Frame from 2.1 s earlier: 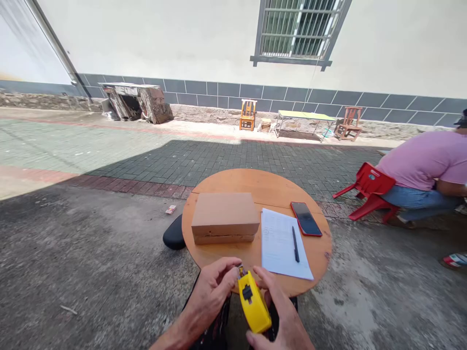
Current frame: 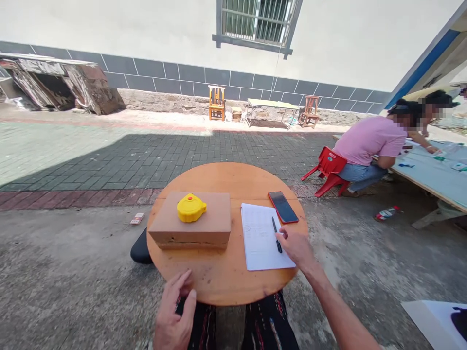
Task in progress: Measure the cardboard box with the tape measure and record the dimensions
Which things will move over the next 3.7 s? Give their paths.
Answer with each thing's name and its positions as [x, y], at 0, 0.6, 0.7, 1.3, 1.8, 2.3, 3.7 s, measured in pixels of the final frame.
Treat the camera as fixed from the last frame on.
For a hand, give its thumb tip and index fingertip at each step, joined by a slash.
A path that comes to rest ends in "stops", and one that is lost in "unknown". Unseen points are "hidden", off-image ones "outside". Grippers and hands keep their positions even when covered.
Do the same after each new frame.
black pen: [277, 235] [320, 249] [333, 252] [310, 260] [274, 236] [268, 238] [266, 239]
left hand: [192, 289]/[188, 272] [248, 293]/[257, 280] [256, 289]/[264, 274] [254, 269]/[259, 260] [247, 259]/[254, 254] stops
right hand: [278, 234]/[278, 235] [319, 250]/[313, 240] [326, 254]/[325, 245] [297, 249]/[289, 246] [260, 231]/[257, 236] [255, 234]/[252, 239] [253, 235]/[250, 240]

